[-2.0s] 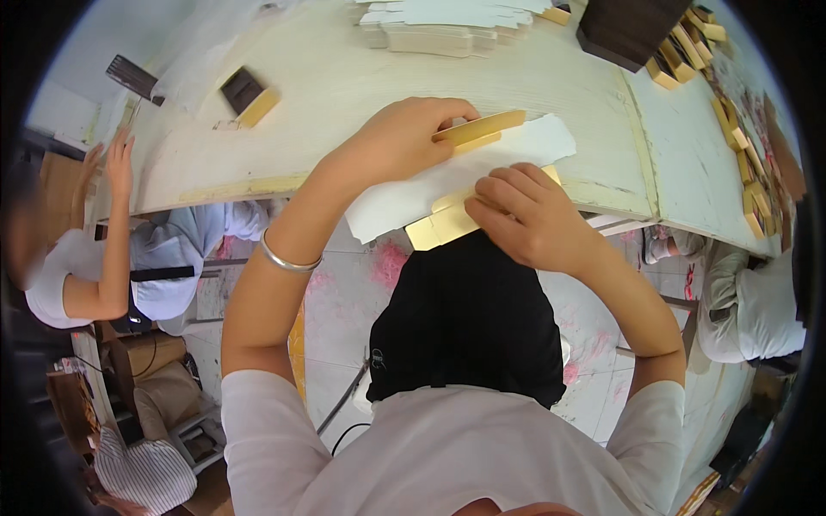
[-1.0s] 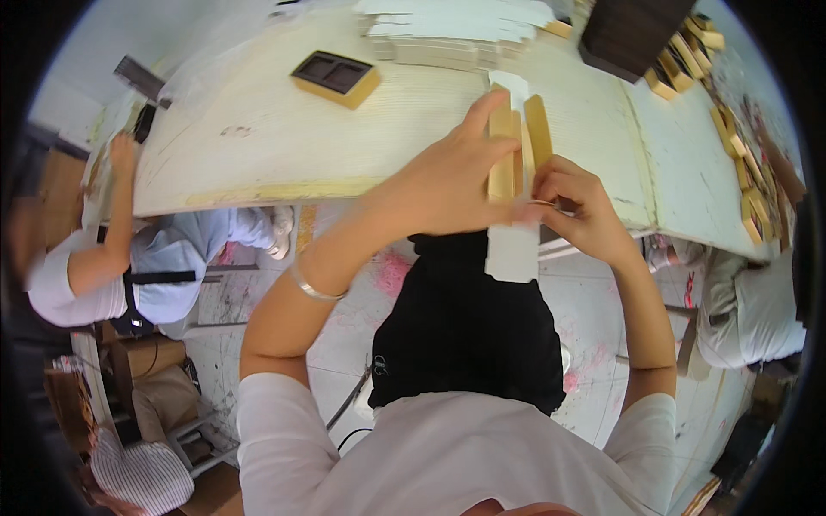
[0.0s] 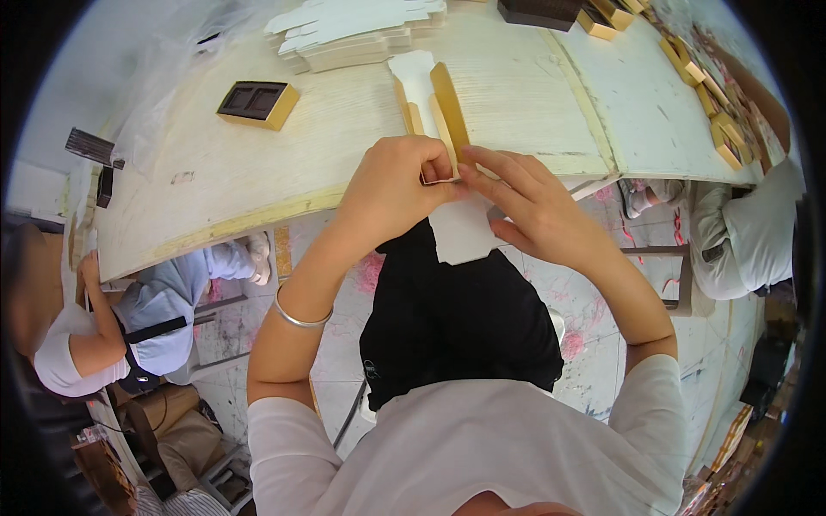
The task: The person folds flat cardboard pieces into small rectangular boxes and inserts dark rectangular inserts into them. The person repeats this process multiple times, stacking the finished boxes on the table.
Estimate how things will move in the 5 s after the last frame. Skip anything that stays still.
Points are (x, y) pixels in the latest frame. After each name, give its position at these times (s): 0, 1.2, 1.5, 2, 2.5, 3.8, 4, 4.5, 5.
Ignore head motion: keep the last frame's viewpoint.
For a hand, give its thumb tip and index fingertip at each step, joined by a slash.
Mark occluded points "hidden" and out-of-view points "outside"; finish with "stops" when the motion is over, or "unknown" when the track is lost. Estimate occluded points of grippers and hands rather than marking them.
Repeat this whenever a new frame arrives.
gold and white cardboard box: (436, 135) (450, 129) (434, 113) (417, 142) (415, 130) (410, 126) (414, 128) (407, 130) (422, 130)
left hand: (465, 187)/(442, 179) (429, 188)/(419, 175) (368, 166)/(384, 126) (412, 210)/(402, 172) (432, 186)/(425, 172) (422, 180)/(410, 176) (431, 180)/(418, 174) (418, 186)/(390, 169) (402, 172)/(372, 98)
right hand: (490, 208)/(473, 182) (452, 207)/(446, 190) (494, 137)/(493, 119) (481, 175)/(455, 157) (460, 199)/(443, 177) (424, 67)/(408, 36) (420, 92)/(412, 76) (415, 103)/(426, 85) unknown

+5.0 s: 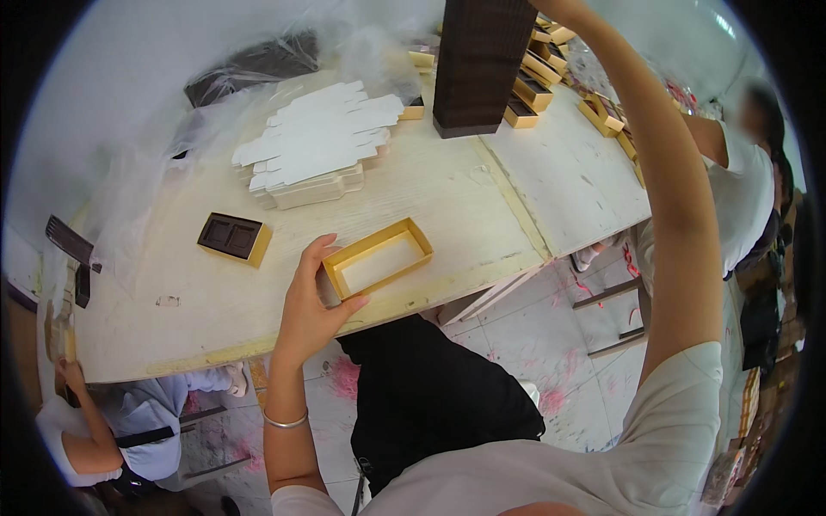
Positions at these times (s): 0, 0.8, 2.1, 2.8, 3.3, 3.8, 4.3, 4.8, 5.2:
gold and white cardboard box: (378, 261) (385, 274) (384, 275) (391, 276) (587, 44) hidden hidden hidden hidden
dark brown plastic insert: hidden (408, 250) (382, 266) (389, 266) (589, 39) hidden hidden hidden hidden
gold and white cardboard box: hidden hidden hidden hidden hidden (357, 156) (389, 240) (393, 261) (395, 252)
left hand: (367, 299)/(333, 237) (372, 304)/(340, 230) (360, 304)/(349, 246) (374, 313)/(364, 252) (317, 187)/(304, 154) (323, 206)/(326, 200) (404, 279)/(390, 268) (393, 320)/(387, 308) (388, 307)/(358, 291)
right hand: outside (395, 240)/(387, 232) (449, 258)/(399, 240) (428, 293)/(410, 258) (628, 79)/(628, 49) (498, 268)/(501, 227) (431, 266)/(431, 244) (437, 307)/(436, 298) (413, 303)/(414, 296)

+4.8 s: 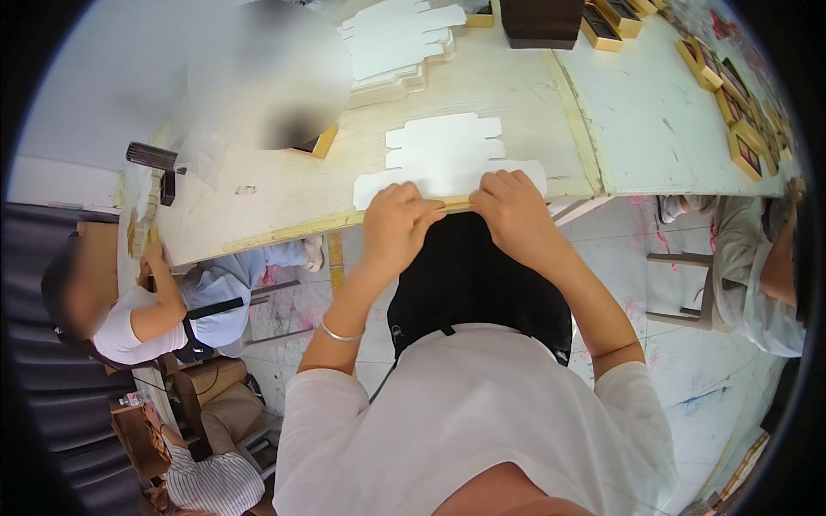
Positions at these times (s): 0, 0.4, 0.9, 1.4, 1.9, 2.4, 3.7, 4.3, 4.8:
gold and white cardboard box: (448, 161) (449, 153) (457, 201) (449, 187) (443, 185) (469, 170) (445, 150) (449, 152) (443, 173)
left hand: (440, 216)/(437, 204) (433, 203)/(410, 185) (420, 198)/(415, 176) (423, 170)/(436, 150) (418, 173)/(432, 148) (454, 189)/(463, 169) (452, 189)/(442, 171) (438, 213)/(435, 204) (442, 220)/(439, 192)
right hand: (484, 213)/(484, 204) (457, 204)/(461, 197) (509, 252)/(484, 212) (456, 230)/(451, 214) (445, 187)/(438, 188) (484, 215)/(490, 205) (462, 201)/(459, 175) (469, 216)/(457, 203) (505, 189)/(474, 163)

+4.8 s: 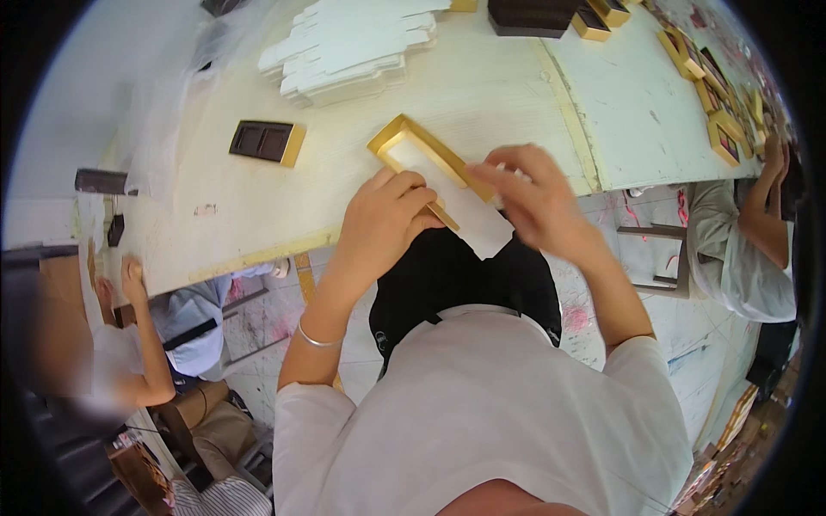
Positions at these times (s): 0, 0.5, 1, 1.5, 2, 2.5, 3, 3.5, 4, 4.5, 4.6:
gold and white cardboard box: (436, 178) (428, 160) (424, 167) (423, 159) (425, 158) (425, 166) (420, 163) (438, 161) (433, 174) (445, 189) (445, 190)
dark brown plastic insert: hidden hidden hidden hidden hidden hidden hidden outside (431, 169) (446, 181) (446, 182)
left hand: (435, 228)/(430, 198) (454, 213)/(443, 201) (452, 214)/(437, 204) (435, 194)/(421, 168) (435, 213)/(423, 203) (418, 217)/(401, 211) (412, 202)/(375, 152) (423, 196)/(396, 147) (430, 205)/(399, 135) (425, 215)/(409, 140) (425, 216)/(409, 141)
right hand: (505, 194)/(476, 168) (460, 211)/(461, 201) (470, 238)/(459, 218) (449, 197)/(448, 172) (450, 210)/(437, 197) unknown

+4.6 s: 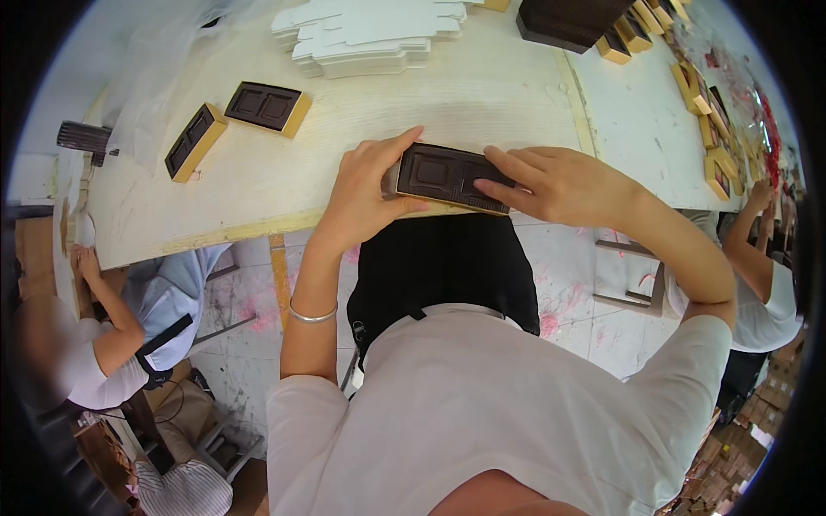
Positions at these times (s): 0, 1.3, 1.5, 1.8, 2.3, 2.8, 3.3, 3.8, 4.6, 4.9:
gold and white cardboard box: (452, 184) (550, 252) (721, 89) hidden hidden hidden hidden hidden hidden hidden
dark brown plastic insert: (454, 177) (547, 240) (723, 83) hidden hidden hidden hidden hidden hidden hidden
gold and white cardboard box: hidden hidden hidden (381, 2) (431, 99) (445, 161) (464, 170) (671, 99) (467, 150) (468, 157)
flat white cardboard blank: hidden hidden hidden hidden hidden hidden hidden (467, 155) (375, 22) (375, 22)
left hand: (425, 208)/(421, 129) (403, 234)/(391, 177) (400, 213)/(399, 173) (389, 69)/(376, 30) (454, 163)/(451, 161) (453, 208)/(444, 200) (448, 232)/(435, 189) (376, 187)/(392, 183) (448, 223)/(452, 206) (438, 210)/(440, 205)
right hand: (520, 197)/(484, 180) (587, 258)/(565, 229) (734, 109)/(738, 92) (675, 12)/outside (530, 178)/(519, 157) (484, 204)/(484, 192) (507, 229)/(514, 224) (704, 231)/(701, 214) (497, 214)/(493, 191) (492, 213)/(492, 204)

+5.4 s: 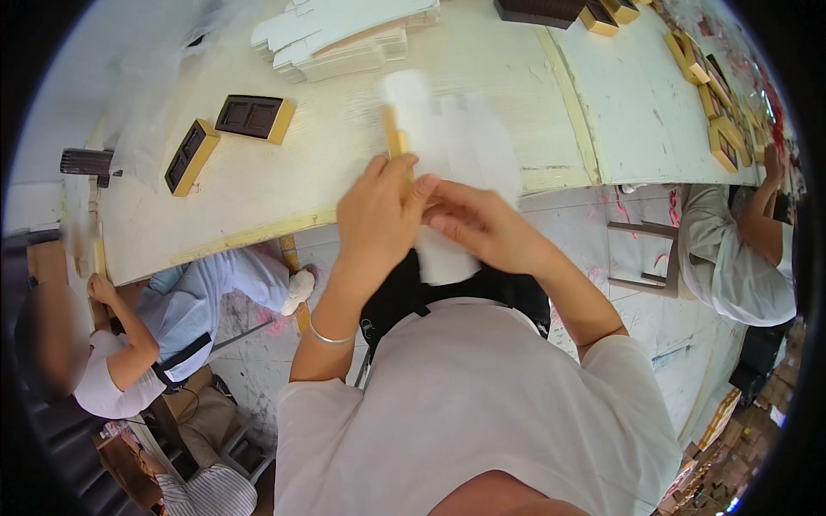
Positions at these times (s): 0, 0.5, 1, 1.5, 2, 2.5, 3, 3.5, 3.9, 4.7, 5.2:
gold and white cardboard box: (449, 168) (441, 179) (442, 167) (427, 171) (438, 170) (423, 156) (420, 138) (416, 138) (455, 145) (416, 158) (401, 150)
left hand: (429, 178)/(414, 152) (414, 155)/(427, 130) (409, 152)/(426, 129) (399, 168)/(414, 146) (426, 243)/(426, 198) (444, 207)/(433, 200) (436, 185)/(422, 162) (438, 205)/(429, 196) (420, 196)/(425, 173) (412, 217)/(411, 195) (423, 197)/(414, 192)
right hand: (441, 214)/(426, 190) (472, 204)/(464, 182) (453, 206)/(445, 197) (455, 206)/(444, 198) (461, 212)/(474, 204) (476, 229)/(447, 196) (448, 200)/(447, 178) (449, 212)/(450, 203) (441, 203)/(443, 179) (468, 193)/(455, 181) (471, 212)/(438, 178)

